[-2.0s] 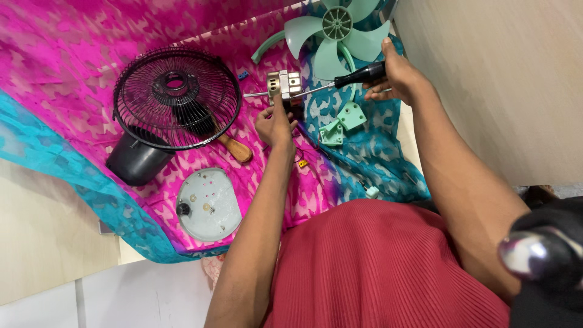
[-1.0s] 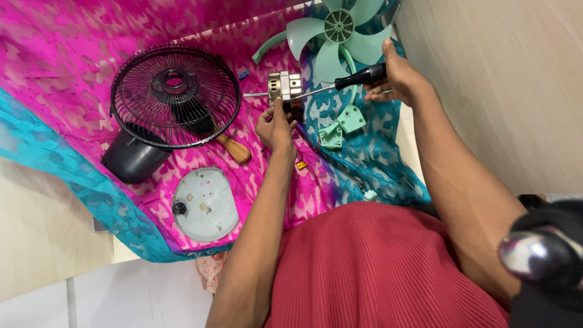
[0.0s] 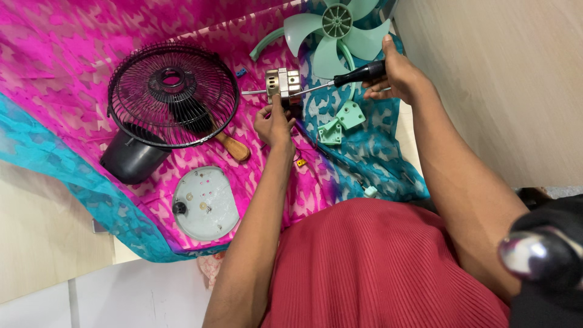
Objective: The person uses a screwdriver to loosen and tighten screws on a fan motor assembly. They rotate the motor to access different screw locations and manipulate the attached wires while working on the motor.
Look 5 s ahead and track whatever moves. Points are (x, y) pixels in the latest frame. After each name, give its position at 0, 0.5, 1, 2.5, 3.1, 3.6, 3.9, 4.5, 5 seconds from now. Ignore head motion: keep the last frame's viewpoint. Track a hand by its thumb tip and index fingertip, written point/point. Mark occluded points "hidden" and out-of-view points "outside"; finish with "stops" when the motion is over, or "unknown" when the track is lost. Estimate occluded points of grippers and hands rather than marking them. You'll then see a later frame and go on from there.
black-handled screwdriver: (340, 80) (340, 81) (339, 80) (338, 79) (328, 77) stops
left hand: (277, 94)/(277, 107) (277, 94)/(277, 108) (277, 95)/(277, 108) (283, 95)/(270, 101) (249, 96)/(228, 86) (268, 107)/(261, 107) stops
right hand: (389, 37)/(368, 74) (389, 35)/(367, 75) (388, 33)/(367, 73) (376, 40)/(364, 72) (359, 48)/(357, 68) stops

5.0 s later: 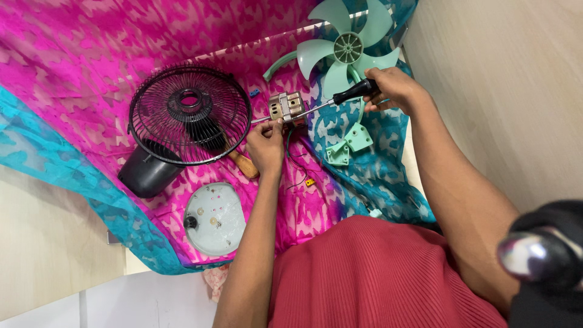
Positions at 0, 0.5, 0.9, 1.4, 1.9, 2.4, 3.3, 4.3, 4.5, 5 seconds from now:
right hand: (370, 71)/(365, 89) (369, 72)/(365, 90) (369, 72)/(364, 90) (369, 72)/(365, 90) (370, 73)/(366, 90) (370, 73)/(365, 90) (370, 73)/(365, 90) (371, 68)/(365, 88) (368, 79)/(364, 76) (376, 68)/(363, 85)

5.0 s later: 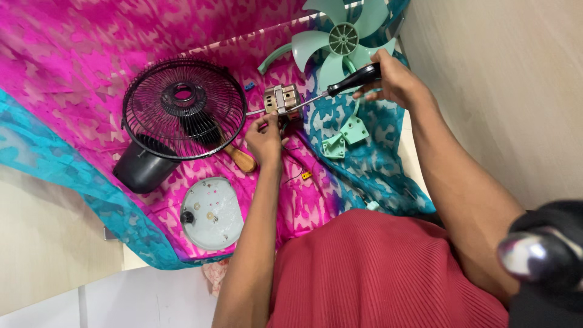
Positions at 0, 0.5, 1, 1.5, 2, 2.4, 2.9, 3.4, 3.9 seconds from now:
right hand: (374, 55)/(360, 73) (372, 65)/(363, 84) (364, 61)/(365, 87) (376, 61)/(366, 88) (361, 69)/(359, 65) (360, 67)/(367, 85) (371, 65)/(362, 86) (372, 67)/(363, 91) (376, 66)/(364, 93)

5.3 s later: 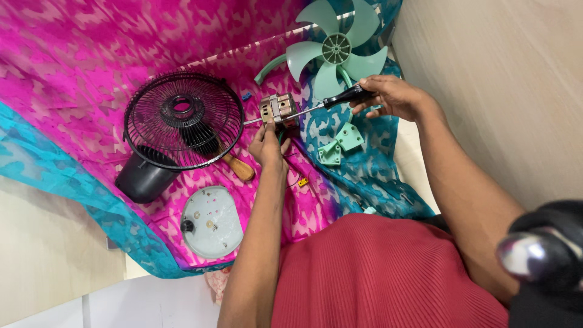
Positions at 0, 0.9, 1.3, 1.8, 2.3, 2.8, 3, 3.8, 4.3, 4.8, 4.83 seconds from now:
black-handled screwdriver: (330, 102) (331, 105) (329, 104) (329, 104) (329, 104) (328, 102) (327, 99) (326, 102) (311, 97) (347, 78) (348, 79)
metal fan motor: (278, 109) (278, 109) (278, 110) (277, 110) (278, 109) (277, 108) (278, 112) (274, 113) (273, 98) (272, 93) (271, 93)
left hand: (271, 121)/(270, 122) (271, 120)/(270, 123) (271, 120)/(270, 122) (270, 120)/(271, 122) (271, 121)/(270, 122) (271, 120)/(270, 121) (272, 123)/(271, 122) (269, 125)/(270, 125) (282, 115)/(287, 116) (301, 91)/(252, 105) (300, 92)/(252, 106)
right hand: (362, 79)/(354, 92) (362, 84)/(355, 97) (362, 82)/(355, 96) (361, 82)/(354, 97) (362, 84)/(355, 97) (361, 80)/(354, 87) (355, 76)/(352, 76) (353, 80)/(350, 80) (337, 81)/(339, 96) (376, 54)/(381, 74) (376, 53)/(382, 73)

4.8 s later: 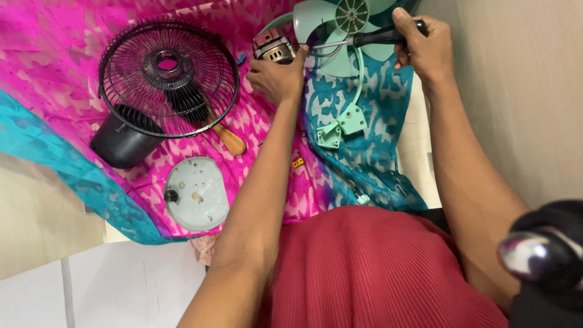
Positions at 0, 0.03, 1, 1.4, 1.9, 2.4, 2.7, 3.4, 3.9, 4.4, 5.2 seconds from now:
black-handled screwdriver: (361, 39) (362, 41) (357, 48) (359, 51) (357, 64) (355, 70) (355, 69) (356, 68) (365, 68) (355, 70) (355, 73)
metal fan motor: (274, 48) (274, 49) (299, 79) (295, 78) (294, 77) (296, 77) (296, 77) (296, 75) (292, 78) stops
left hand: (307, 50)/(251, 61) (306, 50)/(251, 62) (299, 102)/(292, 57) (311, 97)/(286, 54) (306, 102)/(285, 53) (306, 104)/(286, 56) (306, 105)/(286, 57) (307, 104)/(286, 55) (295, 92)/(281, 81) (296, 96)/(287, 80) (291, 94)/(293, 92)
right hand: (398, 13)/(399, 38) (398, 12)/(401, 37) outside/(392, 17) (405, 7)/(395, 26) (406, 27)/(392, 42) (399, 39)/(386, 53) (398, 36)/(387, 49) (389, 34)/(387, 48) (385, 50)/(394, 51) (375, 52)/(384, 52) (377, 63)/(386, 55)

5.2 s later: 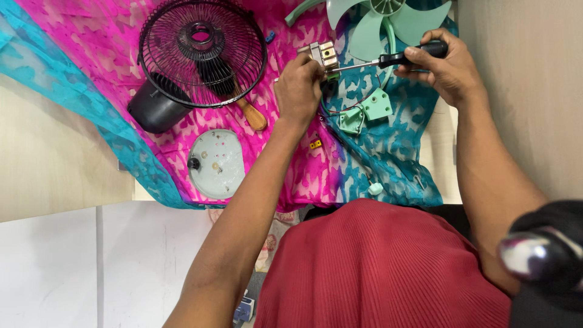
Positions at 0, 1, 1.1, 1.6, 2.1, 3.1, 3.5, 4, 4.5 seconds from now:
black-handled screwdriver: (385, 60) (382, 63) (383, 62) (385, 62) (379, 64) (388, 65) (393, 56) (368, 55) (347, 55)
metal fan motor: (319, 60) (318, 59) (319, 59) (321, 59) (318, 59) (325, 62) (325, 61) (308, 53) (322, 61)
left hand: (316, 77)/(320, 75) (314, 78)/(318, 73) (315, 78)/(317, 73) (316, 79)/(319, 76) (324, 90)/(312, 44) (331, 87)/(334, 36) (324, 92)/(329, 30) (309, 84)/(278, 72) (307, 62)/(309, 74)
right hand: (411, 52)/(422, 44) (404, 62)/(407, 50) (405, 60)/(408, 50) (406, 51)/(407, 52) (407, 64)/(405, 53) (413, 52)/(416, 63) (421, 39)/(422, 42) outside (322, 76)/(344, 71)

